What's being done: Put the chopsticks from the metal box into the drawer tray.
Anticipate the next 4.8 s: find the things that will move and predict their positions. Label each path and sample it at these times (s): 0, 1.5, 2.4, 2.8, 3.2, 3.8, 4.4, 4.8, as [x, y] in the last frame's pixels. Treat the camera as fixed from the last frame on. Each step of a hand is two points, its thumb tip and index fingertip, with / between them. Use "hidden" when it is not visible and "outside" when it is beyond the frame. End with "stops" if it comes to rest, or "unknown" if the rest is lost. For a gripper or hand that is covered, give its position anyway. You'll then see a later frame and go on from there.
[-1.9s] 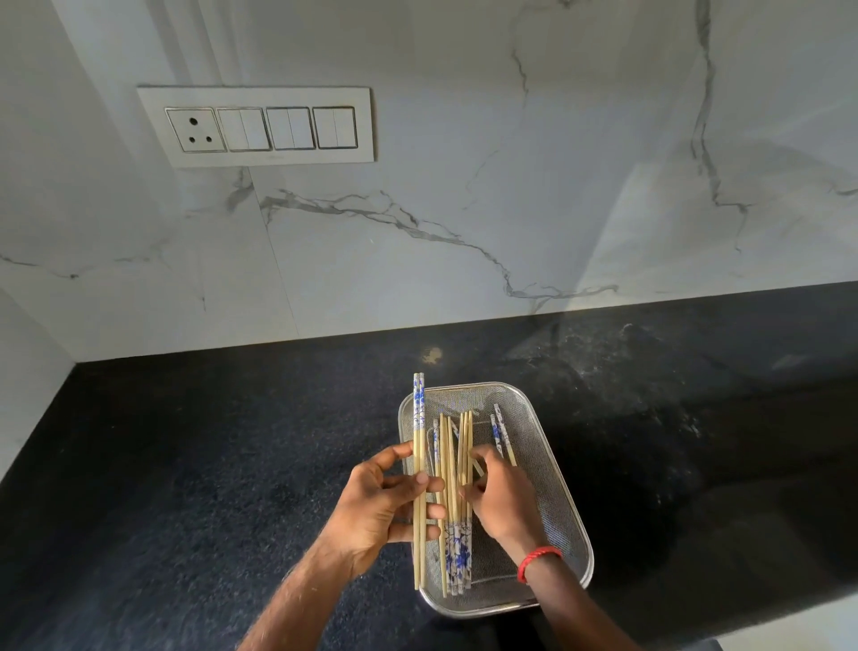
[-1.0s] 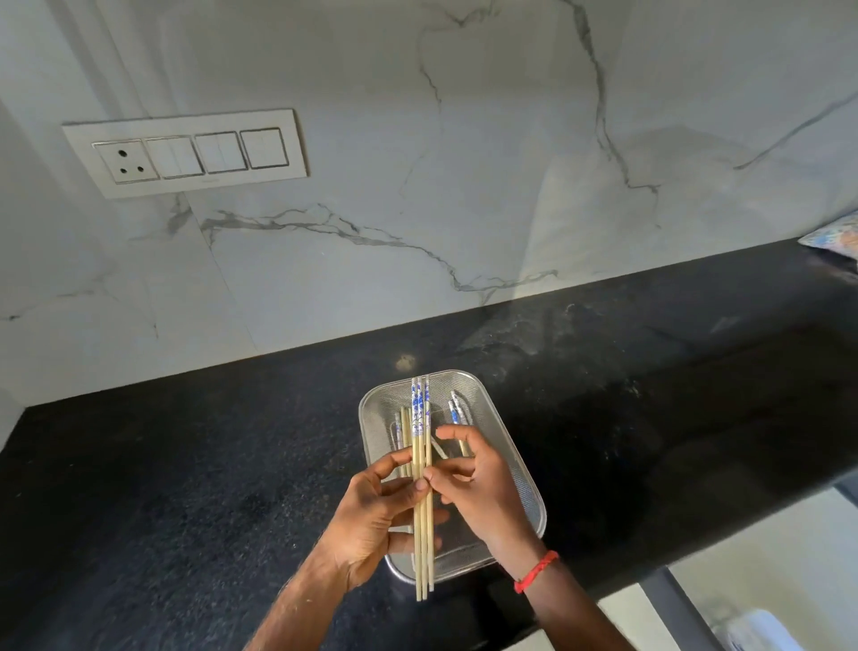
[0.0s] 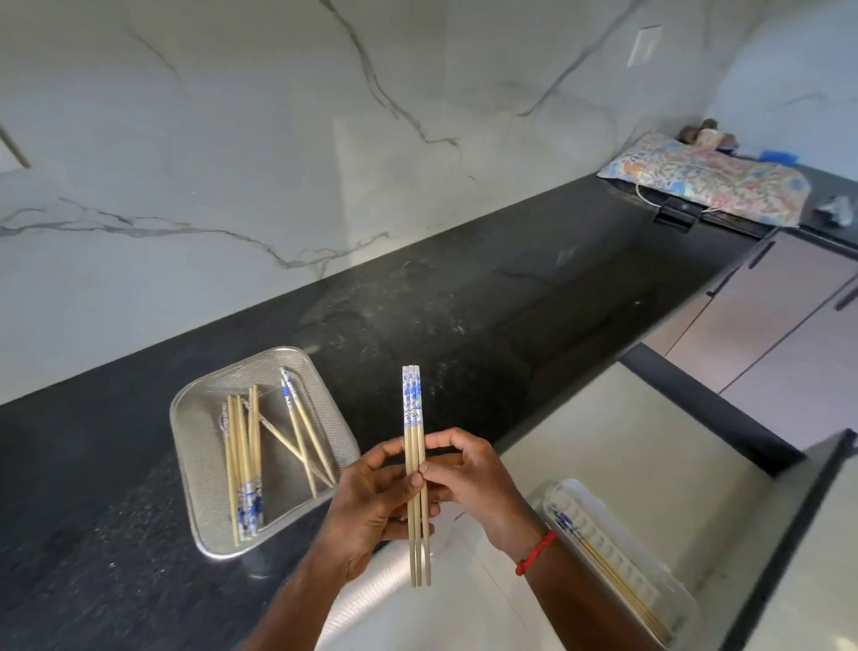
bunch of blue-patterned wooden chopsticks: [416, 474] [634, 527] [627, 554] [628, 556] hidden hidden hidden hidden
left hand: [428, 486]/[424, 450] [597, 546]/[590, 537] [576, 553]/[575, 548] [577, 567]/[572, 563] [575, 565]/[572, 561] [554, 559]/[552, 555] [498, 521]/[503, 518] [414, 465]/[412, 459]
right hand: [423, 467]/[423, 446] [640, 526]/[632, 524] [636, 556]/[625, 557] [638, 561]/[627, 560] [639, 559]/[628, 560] [631, 568]/[623, 572] [587, 548]/[597, 548] [484, 453]/[485, 443]

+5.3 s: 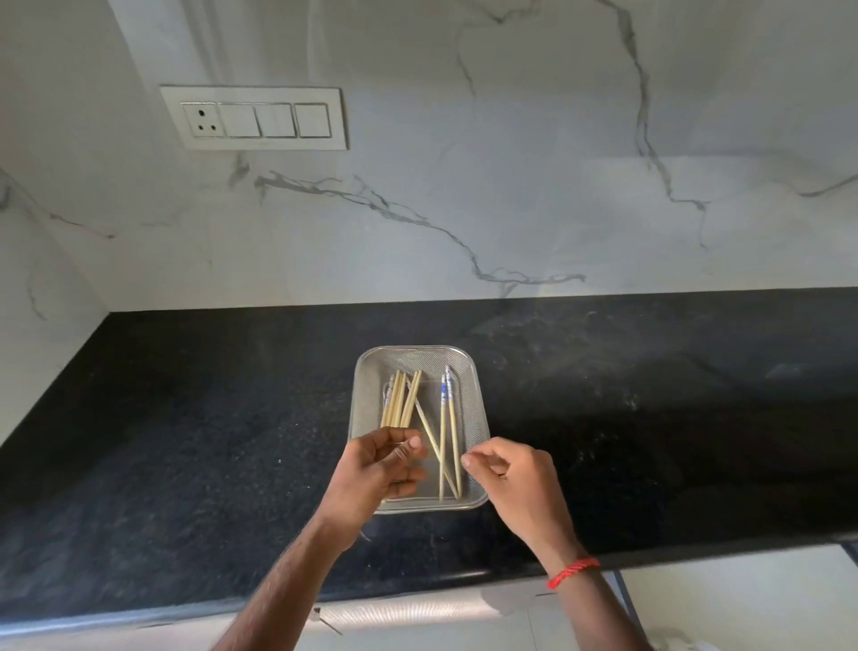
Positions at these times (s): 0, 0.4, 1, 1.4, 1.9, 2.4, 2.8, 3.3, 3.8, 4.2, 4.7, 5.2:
bunch of blue-patterned wooden chopsticks: hidden hidden [408, 403] [388, 435] [361, 431] [378, 427] [367, 433] [350, 435] [382, 439] [409, 445] [449, 464] [546, 512]
left hand: [416, 441]/[420, 441] [391, 436]/[398, 439] [383, 416]/[394, 427] [395, 429]/[400, 431] [366, 429]/[378, 428] [380, 424]/[390, 424] [371, 427]/[379, 424] [356, 427]/[363, 422] [385, 436]/[395, 424] [412, 455]/[419, 426] [450, 485]/[456, 442] [551, 536]/[552, 485]
right hand: [465, 459]/[466, 461] [401, 434]/[403, 424] [402, 415]/[404, 396] [391, 411]/[374, 407] [447, 419]/[440, 406] [376, 429]/[375, 419] [393, 422]/[403, 420] [394, 403]/[396, 400] [387, 427]/[401, 410] [408, 429]/[430, 401] [453, 453]/[460, 431] [546, 500]/[553, 480]

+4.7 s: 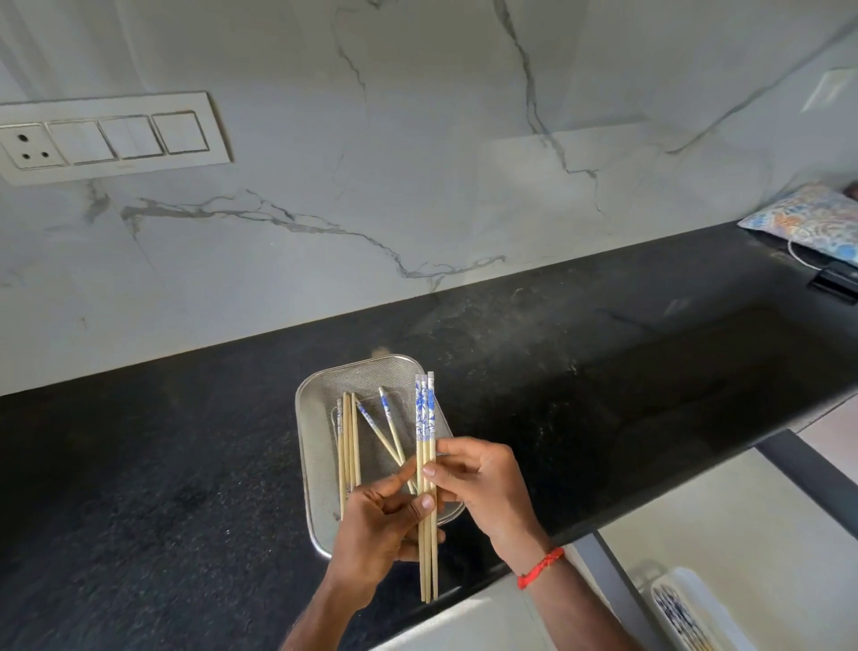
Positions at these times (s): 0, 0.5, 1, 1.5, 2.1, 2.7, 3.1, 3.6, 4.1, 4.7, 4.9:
bunch of blue-patterned wooden chopsticks: [428, 485] [535, 507] [663, 573] outside [795, 646] outside outside hidden hidden hidden hidden
left hand: [434, 507]/[429, 459] [547, 530]/[535, 476] [687, 605]/[652, 524] outside/[690, 597] outside outside outside outside outside outside outside
right hand: [430, 472]/[431, 447] [533, 494]/[535, 471] [663, 566]/[655, 522] [725, 649]/[711, 607] [785, 641]/[784, 635] outside outside outside outside outside outside

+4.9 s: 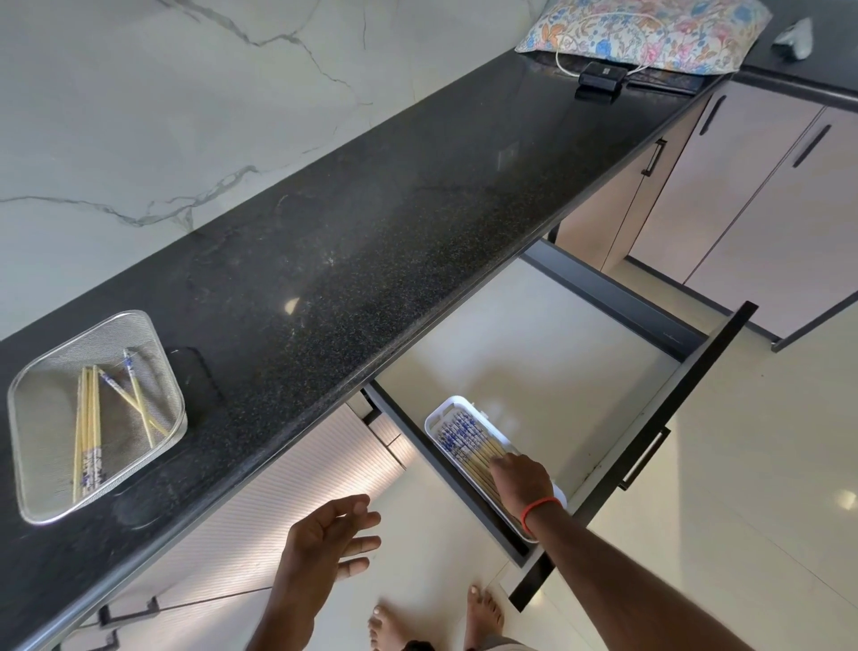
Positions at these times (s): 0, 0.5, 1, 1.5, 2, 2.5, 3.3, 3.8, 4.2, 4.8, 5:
left hand: [368, 502]/[373, 502] [356, 518]/[364, 516] [350, 514]/[359, 512] [290, 472]/[302, 469] [104, 409]/[136, 403] outside outside outside outside outside outside/[6, 434]
right hand: [506, 471]/[500, 468] [503, 472]/[488, 473] [495, 473]/[482, 477] [457, 472]/[459, 463] [231, 394]/[230, 382] [48, 446]/[61, 428] [11, 402]/outside outside [70, 431]/[82, 406] outside outside

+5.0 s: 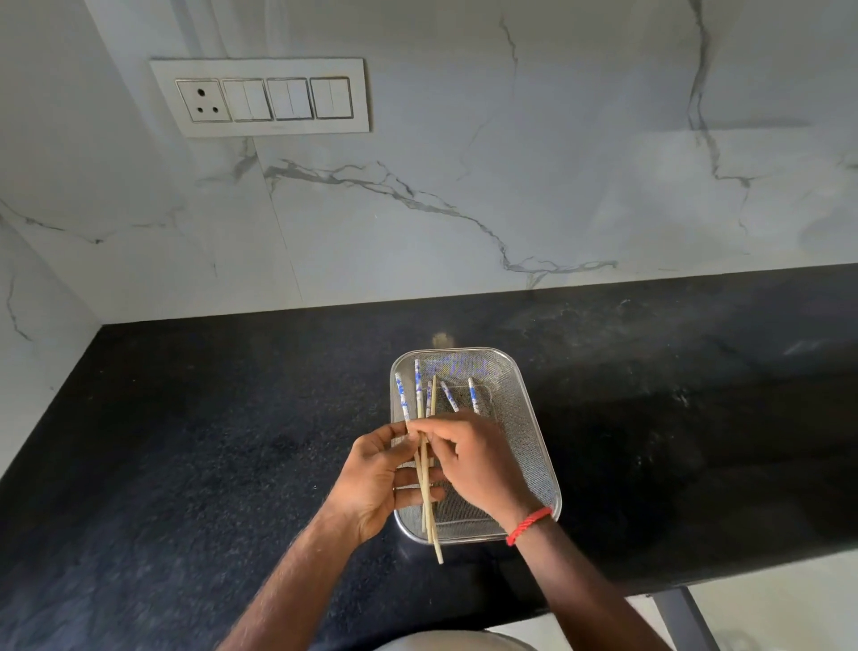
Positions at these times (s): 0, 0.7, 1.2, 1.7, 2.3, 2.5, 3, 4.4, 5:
bunch of blue-patterned wooden chopsticks: [422, 463] [430, 467] [451, 474] [498, 505] [657, 605] outside outside outside hidden
left hand: [420, 435]/[431, 439] [436, 453]/[436, 439] [457, 464]/[454, 446] [504, 493]/[505, 473] [670, 596]/[662, 565] outside/[752, 633] outside outside outside
right hand: [434, 431]/[409, 417] [480, 457]/[479, 425] [455, 488]/[462, 440] [500, 533]/[511, 481] [675, 636]/[682, 581] outside/[775, 642] outside outside outside

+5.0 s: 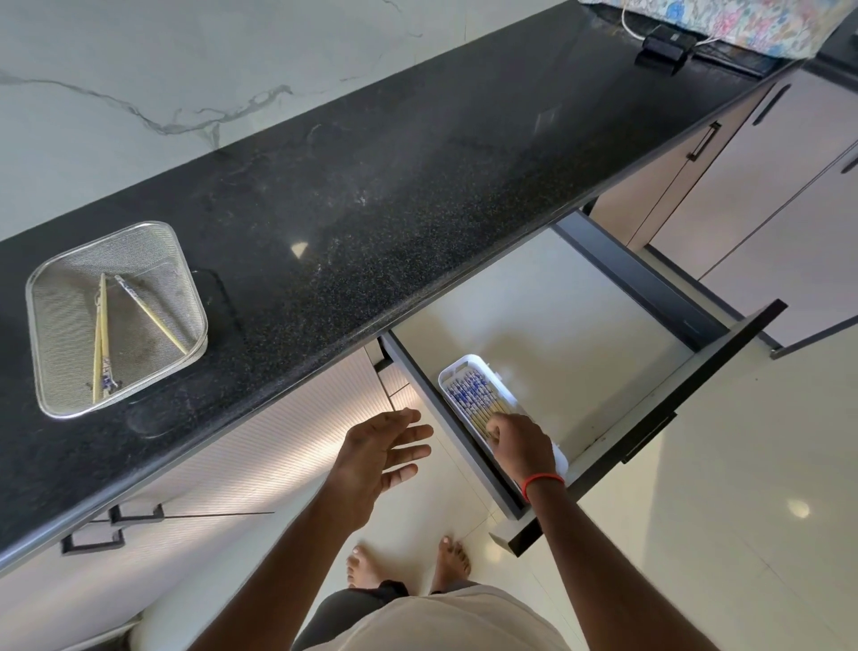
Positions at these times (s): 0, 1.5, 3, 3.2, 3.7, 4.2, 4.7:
bunch of blue-patterned wooden chopsticks: [114, 333] [142, 311] [81, 354] [86, 351] [96, 346] [96, 347] [143, 331]
left hand: [404, 414]/[420, 418] [16, 307]/[46, 307] outside/[14, 317] outside/[24, 315] [1, 318]/[31, 314] outside/[21, 314] [69, 309]/[85, 305]
right hand: [496, 438]/[493, 440] [84, 333]/[102, 312] [86, 332]/[98, 334] [61, 302]/[58, 296] [14, 306]/outside [92, 327]/[101, 299] [56, 319]/[52, 306]

